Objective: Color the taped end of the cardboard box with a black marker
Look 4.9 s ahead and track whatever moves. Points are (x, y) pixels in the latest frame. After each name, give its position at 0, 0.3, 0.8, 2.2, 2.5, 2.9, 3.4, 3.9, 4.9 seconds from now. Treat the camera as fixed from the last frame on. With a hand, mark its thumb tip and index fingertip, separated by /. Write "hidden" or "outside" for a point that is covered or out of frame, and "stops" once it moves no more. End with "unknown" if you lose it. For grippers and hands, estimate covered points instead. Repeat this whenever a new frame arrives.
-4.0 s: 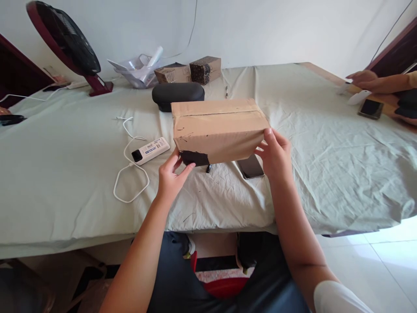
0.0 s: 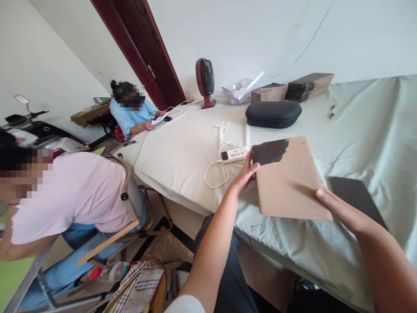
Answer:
cardboard box with black taped corner: (289, 178) (270, 179) (268, 179) (281, 192) (277, 190) (279, 189) (288, 191) (288, 192) (330, 210)
black marker pen: hidden hidden (304, 174) hidden hidden outside outside outside outside
left hand: (258, 162)/(258, 150) (247, 160)/(255, 156) (248, 162)/(249, 142) (269, 192)/(274, 140) (270, 187)/(270, 138) (282, 184)/(270, 135) (301, 199)/(286, 138) (305, 227)/(341, 164) (286, 230)/(340, 159)
right hand: (315, 186)/(297, 181) (301, 174)/(293, 167) (298, 184)/(301, 170) (302, 189)/(303, 181) unknown

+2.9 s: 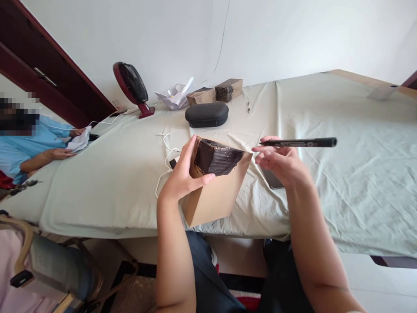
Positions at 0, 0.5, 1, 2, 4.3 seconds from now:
cardboard box with black taped corner: (216, 181) (222, 180) (219, 181) (244, 186) hidden
black marker pen: (296, 143) (285, 185) (305, 196) (325, 163) (360, 176)
left hand: (215, 176)/(197, 134) (233, 183)/(208, 135) (239, 205)/(243, 147) (225, 215)/(236, 145) unknown
right hand: (264, 150)/(262, 143) (246, 177)/(247, 176) (253, 183)/(248, 183) (273, 163)/(275, 164) (293, 176)/(295, 180)

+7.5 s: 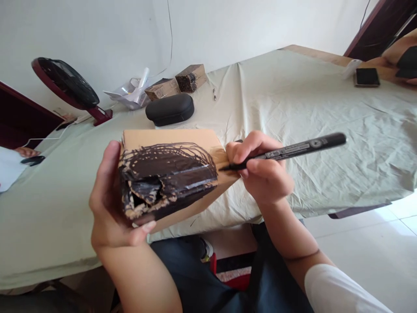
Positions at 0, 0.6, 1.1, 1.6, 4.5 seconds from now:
cardboard box with black taped corner: (175, 177) (179, 183) (170, 179) (155, 171) (171, 170)
black marker pen: (285, 152) (223, 152) (224, 173) (232, 163) (225, 156)
black marker cap: hidden (210, 163) (210, 163) (210, 163) (219, 168)
left hand: (158, 219)/(111, 144) (149, 186)/(152, 171) (138, 183)/(152, 176) (117, 182)/(142, 170) (131, 180)/(152, 170)
right hand: (242, 159)/(242, 163) (213, 155)/(214, 140) (220, 182)/(217, 178) (235, 166)/(231, 165) (223, 142)/(226, 156)

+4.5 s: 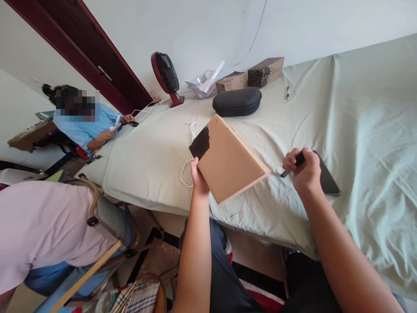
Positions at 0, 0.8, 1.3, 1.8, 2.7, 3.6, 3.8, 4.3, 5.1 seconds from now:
cardboard box with black taped corner: (228, 159) (238, 163) (244, 165) (245, 166) (247, 167) stops
black marker pen: (295, 163) (294, 166) (293, 167) (292, 168) (292, 168) (292, 171) (293, 169) (291, 167) (291, 163)
left hand: (196, 156)/(212, 153) (208, 156)/(219, 154) (215, 155)/(221, 152) unknown
right hand: (300, 146)/(295, 163) (293, 152)/(294, 164) (291, 153)/(292, 165) (288, 156)/(290, 166) (289, 151)/(291, 168) (287, 159)/(292, 172) (286, 159)/(291, 171) (285, 153)/(288, 166) (289, 144)/(282, 158)

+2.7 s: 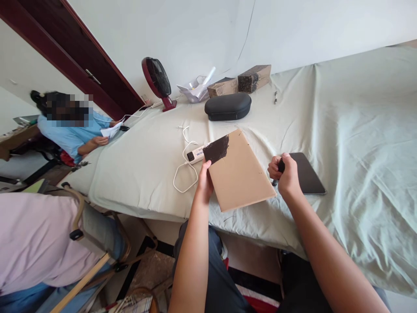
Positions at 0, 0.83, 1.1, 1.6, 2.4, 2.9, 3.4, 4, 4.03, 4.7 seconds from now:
cardboard box with black taped corner: (238, 170) (240, 171) (240, 171) (240, 172) (240, 171) (229, 155) (240, 151) (240, 152) (240, 152) (236, 157)
left hand: (211, 160)/(219, 159) (212, 160)/(222, 159) (212, 160)/(222, 158) (212, 160)/(222, 160) (211, 160)/(220, 157) (204, 160)/(205, 157) (203, 159)/(202, 155) (205, 159)/(203, 156) (204, 159)/(203, 156) (196, 162)/(204, 161)
right hand: (278, 154)/(280, 170) (276, 162)/(281, 174) (275, 161)/(280, 173) (274, 156)/(277, 168) (277, 147)/(271, 161) (278, 147)/(266, 149) (267, 160)/(273, 131) (268, 160)/(272, 131) (268, 160)/(272, 131) (261, 172)/(275, 132)

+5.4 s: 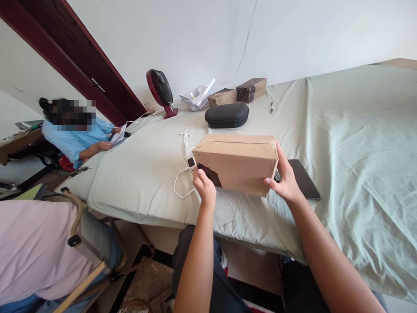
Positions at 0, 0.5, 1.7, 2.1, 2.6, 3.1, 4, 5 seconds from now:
cardboard box with black taped corner: (237, 163) (237, 162) (242, 164) (241, 163) (242, 160) (242, 155) (251, 158) (246, 154)
left hand: (198, 169)/(205, 168) (198, 168)/(205, 166) (199, 168)/(209, 169) (199, 170)/(208, 169) (199, 166)/(207, 163) (203, 162)/(213, 159) (209, 165)/(216, 152) (215, 166)/(212, 166)
right hand: (261, 181)/(275, 140) (261, 180)/(274, 140) (260, 183)/(277, 142) (262, 183)/(278, 140) (262, 183)/(279, 139) (272, 165)/(276, 134) unknown

